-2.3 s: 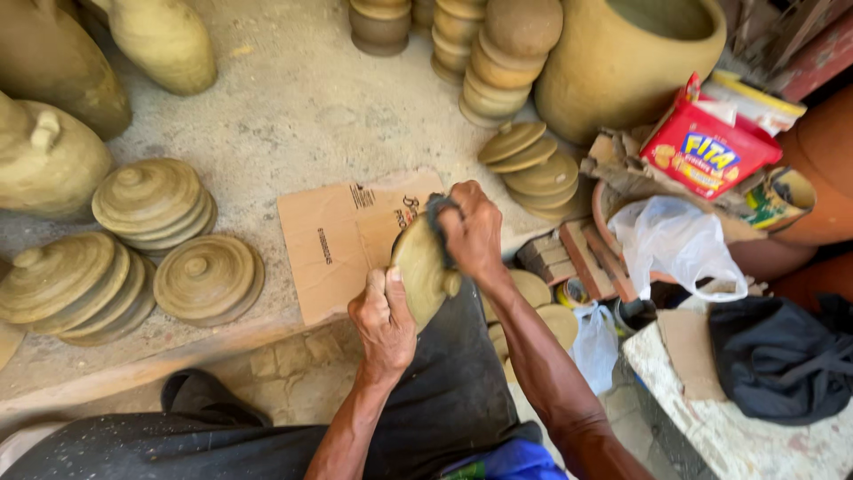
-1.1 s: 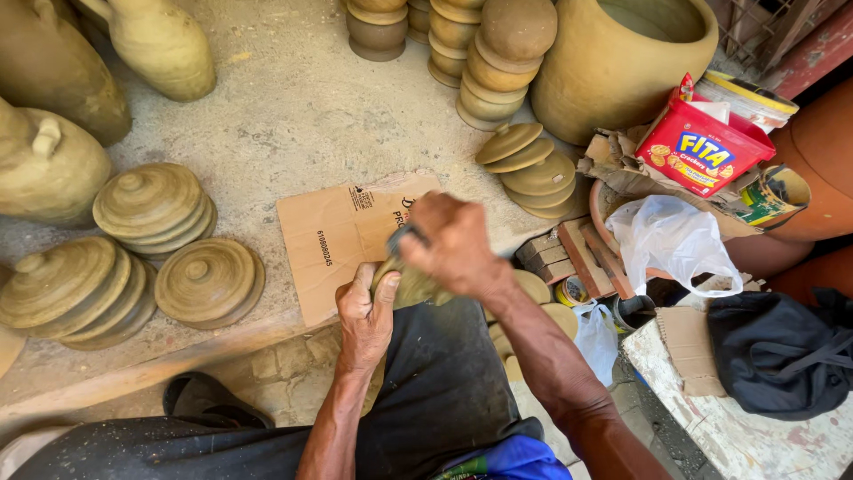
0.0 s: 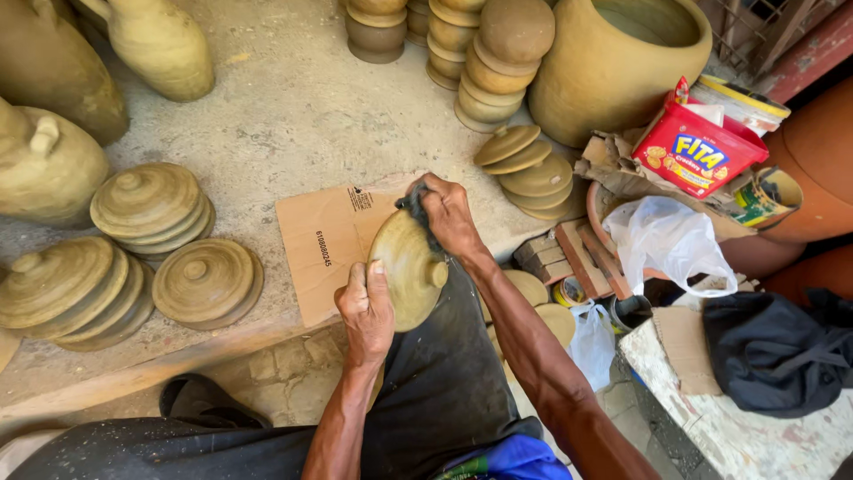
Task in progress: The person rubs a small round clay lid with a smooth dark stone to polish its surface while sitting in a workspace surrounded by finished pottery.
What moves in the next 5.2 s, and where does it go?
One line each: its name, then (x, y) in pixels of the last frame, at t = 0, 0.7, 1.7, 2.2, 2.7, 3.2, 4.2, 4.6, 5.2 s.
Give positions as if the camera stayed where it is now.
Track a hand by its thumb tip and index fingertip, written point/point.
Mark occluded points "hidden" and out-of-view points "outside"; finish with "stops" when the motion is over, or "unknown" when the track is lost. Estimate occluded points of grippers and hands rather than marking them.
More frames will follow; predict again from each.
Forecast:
round clay lid with knob: (408, 269) (412, 274) (414, 275) (412, 272) (408, 295) (410, 270) (411, 274) (412, 276) (425, 273)
dark grey polishing stone: (417, 205) (431, 211) (433, 215) (439, 219) (365, 250) (427, 208) (439, 216) (415, 210) (429, 216)
left hand: (379, 270)/(385, 284) (386, 271)/(387, 289) (388, 277)/(384, 290) (395, 277)/(393, 287) (398, 277)/(393, 287) (391, 274)/(390, 286) (390, 272)/(387, 286) (391, 276)/(393, 283) (403, 276)/(405, 283)
right hand: (425, 197)/(405, 202) (437, 190)/(423, 205) (440, 210)/(443, 209) (451, 208)/(443, 203) (398, 234)/(407, 237) (423, 209)/(420, 218) (439, 202)/(423, 202) (419, 211)/(407, 209) (431, 206)/(413, 203)

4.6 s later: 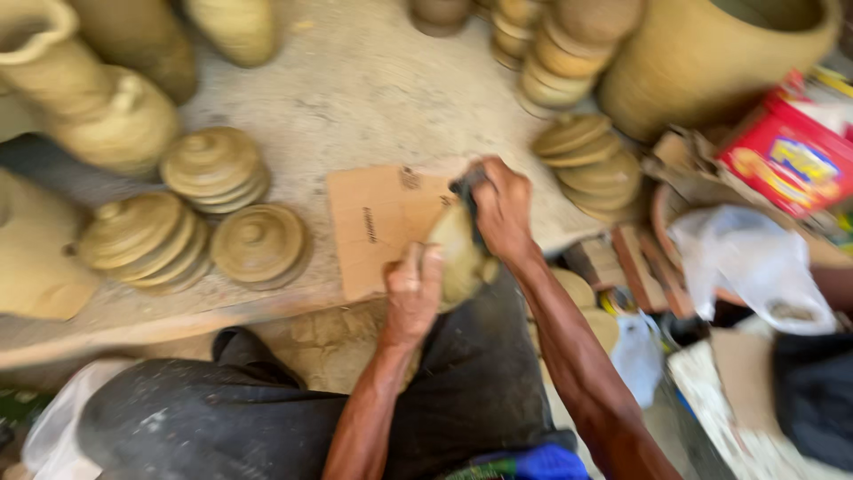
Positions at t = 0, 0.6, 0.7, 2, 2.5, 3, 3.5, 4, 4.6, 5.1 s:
round clay lid with knob: (457, 256) (470, 255) (457, 264) (459, 281) (456, 264) (465, 257) (464, 250) (453, 254) (451, 268) (442, 251)
dark grey polishing stone: (468, 188) (482, 195) (456, 222) (446, 230) (458, 202) (488, 183) (500, 178) (503, 208) (451, 214) (491, 248)
left hand: (435, 253)/(436, 260) (448, 255)/(449, 262) (447, 253)/(448, 259) (444, 257)/(439, 260) (437, 252)/(431, 266) (443, 257)/(434, 274) (443, 255)/(437, 263) (429, 250)/(425, 265) (428, 254)/(426, 265) (402, 242)/(415, 245)
right hand: (471, 189)/(459, 186) (485, 185)/(466, 180) (473, 206)/(461, 196) (477, 204)/(469, 206) (464, 208)/(451, 199) (487, 178)/(486, 192) (510, 174)/(498, 192) (506, 190)/(500, 191) (489, 213)/(477, 194) (496, 257)/(504, 229)

